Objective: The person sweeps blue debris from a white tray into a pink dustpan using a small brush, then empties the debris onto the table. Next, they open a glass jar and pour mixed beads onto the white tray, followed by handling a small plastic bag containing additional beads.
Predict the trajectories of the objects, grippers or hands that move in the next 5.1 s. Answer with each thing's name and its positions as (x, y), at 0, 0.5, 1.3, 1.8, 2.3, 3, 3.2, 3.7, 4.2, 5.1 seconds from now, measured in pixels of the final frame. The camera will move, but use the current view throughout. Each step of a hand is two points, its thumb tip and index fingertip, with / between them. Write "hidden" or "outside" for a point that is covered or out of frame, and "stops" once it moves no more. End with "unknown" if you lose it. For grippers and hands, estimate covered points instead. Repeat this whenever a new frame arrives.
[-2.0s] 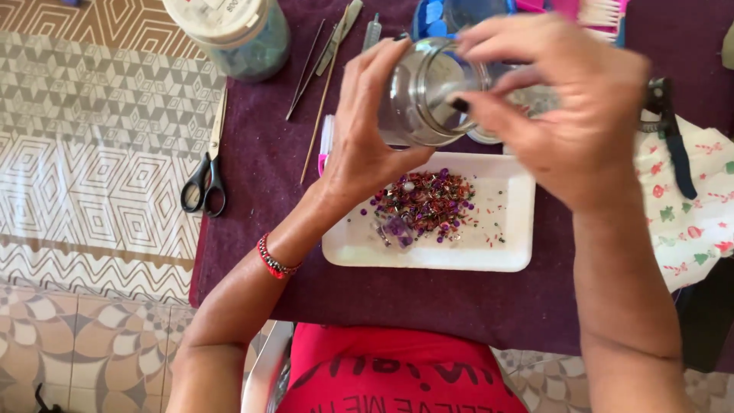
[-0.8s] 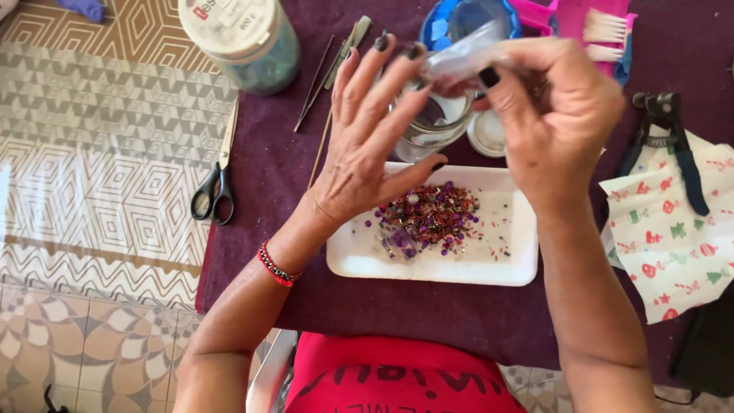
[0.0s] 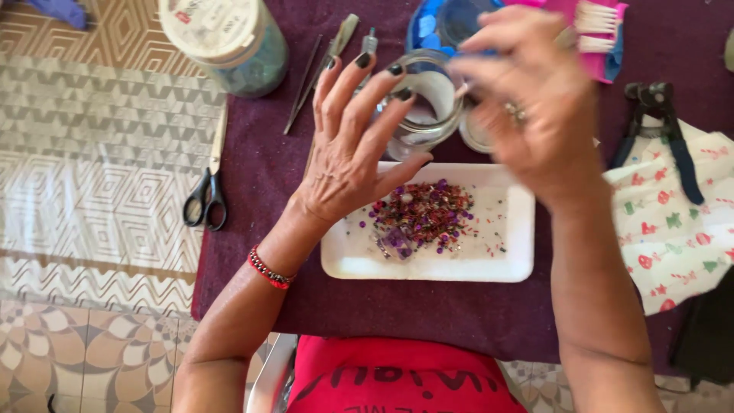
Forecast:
small plastic bag of silver beads: (515, 112) (518, 103) (434, 85) (423, 105) (423, 105) hidden hidden hidden hidden hidden
clear plastic bag of large multicolored beads: hidden hidden hidden (549, 95) (539, 86) (496, 70) (514, 33) (462, 12) (463, 24) (465, 39)
left hand: (432, 151)/(407, 102) (434, 157)/(418, 114) (430, 154)/(410, 101) (425, 148)/(400, 100) (424, 149)/(404, 103) (465, 136)/(447, 28) (477, 89)/(477, 16) (418, 27)/(440, 24) (416, 38)/(438, 36) (442, 67)/(447, 56)
right hand: (473, 101)/(450, 67) (547, 102)/(542, 107) (470, 60)/(483, 63) (567, 87)/(582, 61) (574, 69)/(566, 67) (541, 23)/(558, 3) outside (473, 73)/(474, 25) (483, 68)/(477, 37) (510, 35)/(492, 52)

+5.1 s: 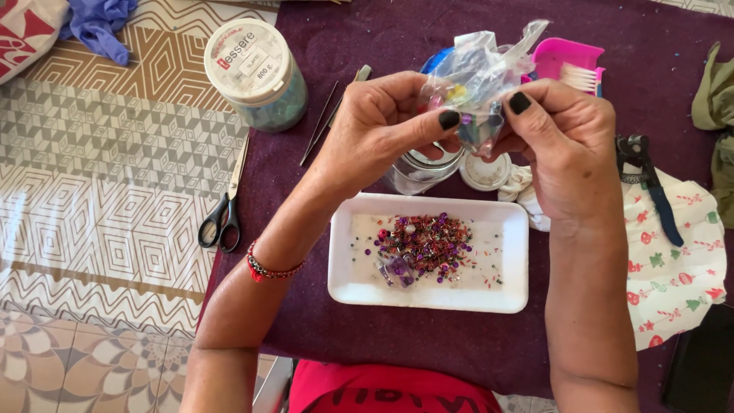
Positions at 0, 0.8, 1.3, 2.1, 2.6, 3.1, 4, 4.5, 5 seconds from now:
clear plastic bag of large multicolored beads: (473, 98) (466, 102) (475, 93) (498, 101) (524, 109) (524, 121) (511, 116) (517, 120) (514, 125)
left hand: (454, 119)/(457, 109) (461, 149)/(457, 102) (475, 150)/(462, 93) (457, 125)/(470, 112) (480, 152)/(493, 158) (467, 121)/(471, 106) (446, 119)/(452, 108) (443, 123)/(453, 108) (455, 119)/(456, 100)
right hand: (510, 96)/(494, 108) (498, 106)/(490, 101) (472, 123)/(475, 95) (485, 96)/(487, 87) (516, 99)/(528, 68) (500, 107)/(510, 77) (498, 103)/(508, 73) (533, 92)/(525, 76) (519, 91)/(525, 74)

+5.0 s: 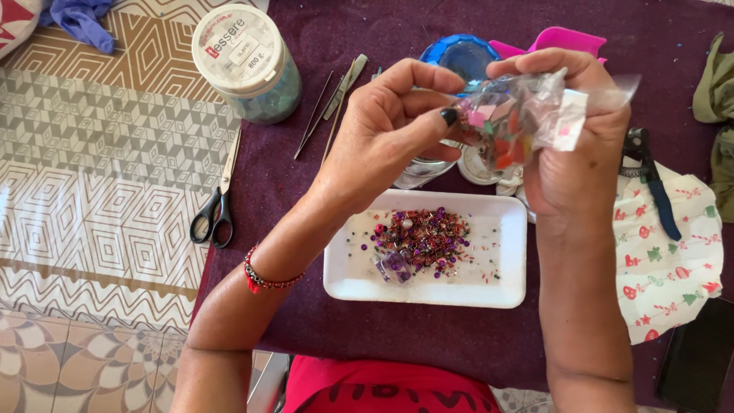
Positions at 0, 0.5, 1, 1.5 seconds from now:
clear plastic bag of large multicolored beads: (516, 118) (510, 126) (487, 86) (459, 106)
left hand: (455, 112)/(457, 92) (470, 133)/(461, 92) (450, 103)/(435, 65) (421, 122)/(428, 104)
right hand: (523, 83)/(528, 65) (511, 91)/(515, 68) (517, 118)/(509, 58) (449, 112)/(488, 115)

